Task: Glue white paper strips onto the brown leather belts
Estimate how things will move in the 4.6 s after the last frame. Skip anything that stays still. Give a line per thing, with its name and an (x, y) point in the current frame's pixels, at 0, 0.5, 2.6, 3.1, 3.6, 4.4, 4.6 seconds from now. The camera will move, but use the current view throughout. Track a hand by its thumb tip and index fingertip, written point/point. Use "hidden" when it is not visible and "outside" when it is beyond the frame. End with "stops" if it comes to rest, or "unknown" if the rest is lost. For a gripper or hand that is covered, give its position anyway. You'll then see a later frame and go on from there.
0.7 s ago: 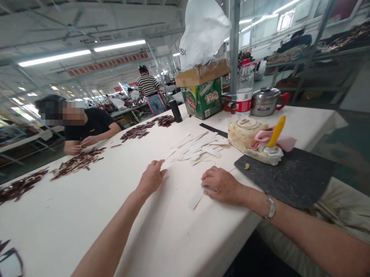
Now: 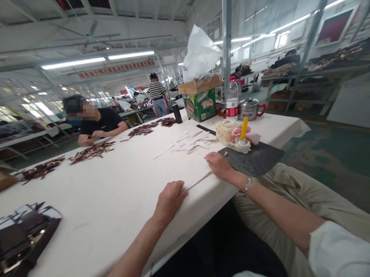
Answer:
yellow glue brush: (244, 129) (244, 129) (269, 136) (263, 149) (205, 159) (216, 149) (221, 136)
white paper strip: (198, 182) (200, 186) hidden (197, 186) (193, 194) (199, 187) (197, 189)
left hand: (184, 191)/(186, 187) (205, 214)/(214, 203) unknown
right hand: (208, 162)/(204, 162) (208, 208)/(201, 198) (257, 132)/(257, 135) (250, 152)/(251, 148) (191, 167)/(197, 165) (210, 156)/(212, 155) (210, 144)/(214, 143)

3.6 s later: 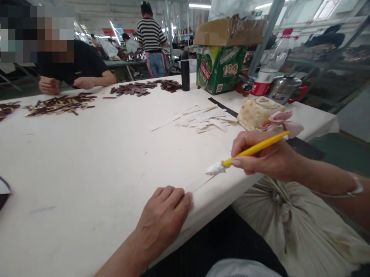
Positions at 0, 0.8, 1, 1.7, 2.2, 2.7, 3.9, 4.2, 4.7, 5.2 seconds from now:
yellow glue brush: (251, 151) (253, 132) (275, 112) (311, 103) (318, 104) (332, 95) (209, 142) (197, 151) (266, 104) (273, 105)
white paper strip: (199, 183) (207, 176) (205, 178) (202, 182) stops
white paper strip: hidden hidden hidden hidden hidden (198, 128) (191, 178) (185, 180) (195, 171) (195, 171)
left hand: (188, 204)/(192, 199) (186, 198)/(193, 194) (182, 200)/(190, 198) (189, 126)/(188, 129) (183, 125)/(178, 126) (202, 118)/(198, 115) (173, 185)/(180, 182) (174, 188)/(180, 185) (176, 159)/(183, 158) (202, 120)/(199, 118)
right hand: (229, 160)/(237, 157) (243, 144)/(247, 143) (254, 127)/(260, 127) (282, 117)/(284, 121) (287, 117)/(287, 122) (293, 112)/(294, 119) (201, 157)/(205, 154) (196, 164)/(196, 162) (245, 120)/(249, 121) unknown

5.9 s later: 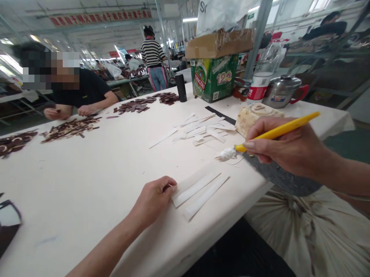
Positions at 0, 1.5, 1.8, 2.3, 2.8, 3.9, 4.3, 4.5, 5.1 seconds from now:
yellow glue brush: (271, 135) (248, 111) (289, 97) (312, 101) (311, 105) (168, 168) (191, 150) (203, 138) (280, 78)
white paper strip: hidden hidden hidden (217, 136) (189, 147) (175, 186) (178, 179) (182, 175) (184, 179)
left hand: (173, 186)/(176, 189) (166, 180)/(175, 176) (197, 126)/(198, 124) (213, 138)/(220, 135) (186, 144)/(182, 135) (161, 197)/(165, 194) (160, 196)/(165, 194) (159, 194)/(164, 193) (195, 123)/(194, 120)
right hand: (244, 146)/(250, 145) (228, 124)/(234, 123) (260, 104)/(267, 105) (278, 107)/(283, 109) (288, 107)/(297, 105) (166, 177)/(166, 176) (192, 158)/(191, 158) (202, 145)/(203, 146) (249, 87)/(256, 89)

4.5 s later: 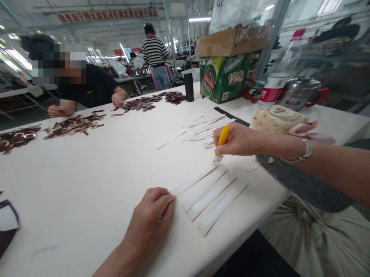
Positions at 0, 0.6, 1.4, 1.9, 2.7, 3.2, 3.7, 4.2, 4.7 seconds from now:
yellow glue brush: (222, 141) (338, 73) (357, 78) (339, 81) (270, 123) (190, 156) (198, 155) (222, 129) (219, 135)
white paper strip: hidden hidden hidden (212, 135) (193, 180) (189, 184) (189, 183) (196, 172) (196, 172)
left hand: (171, 202)/(176, 201) (206, 124)/(204, 121) (208, 126)/(205, 123) (211, 128)/(207, 125) (174, 176)/(173, 177) (161, 190)/(172, 187) (164, 192)/(169, 194) (165, 183)/(179, 182) (168, 185)/(182, 186)
right hand: (221, 149)/(223, 150) (291, 84)/(299, 87) (302, 90)/(311, 93) (294, 90)/(303, 93) (244, 131)/(249, 130) (185, 165)/(187, 163) (199, 162)/(199, 161) (216, 139)/(218, 138) (221, 143)/(220, 142)

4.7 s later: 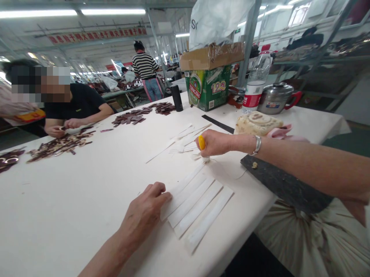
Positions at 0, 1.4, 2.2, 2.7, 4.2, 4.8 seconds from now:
yellow glue brush: (202, 146) (247, 112) (162, 171) (193, 149) (184, 146) (159, 165)
white paper strip: hidden (177, 163) (168, 192) (177, 182) stops
left hand: (155, 203)/(171, 202) (161, 170)/(160, 170) (149, 205)/(161, 201) (148, 204)/(159, 200) (159, 180)/(161, 183) (149, 197)/(157, 196)
right hand: (205, 153)/(204, 153) (224, 121)/(231, 120) (161, 182)/(160, 181) (197, 156)/(197, 156) (177, 156)/(180, 153) (159, 173)/(158, 173)

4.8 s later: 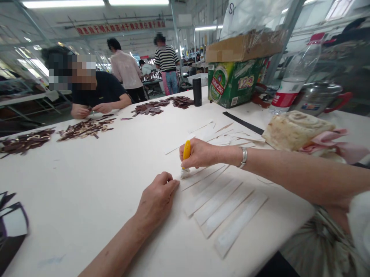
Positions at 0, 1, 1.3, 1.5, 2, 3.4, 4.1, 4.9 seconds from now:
yellow glue brush: (186, 156) (273, 96) (270, 95) (286, 89) (211, 132) (258, 84) (280, 85) (188, 139)
white paper strip: hidden (198, 125) (197, 123) (195, 122) (190, 165) stops
white paper strip: hidden hidden hidden hidden hidden hidden (216, 131) (185, 162)
left hand: (172, 187)/(179, 188) (192, 128)/(188, 126) unknown
right hand: (186, 165)/(185, 165) (255, 106)/(259, 106) (252, 103)/(256, 104) (259, 101)/(264, 101) (204, 142)/(206, 140) (241, 97)/(244, 98) (261, 94)/(265, 95) (184, 147)/(184, 146)

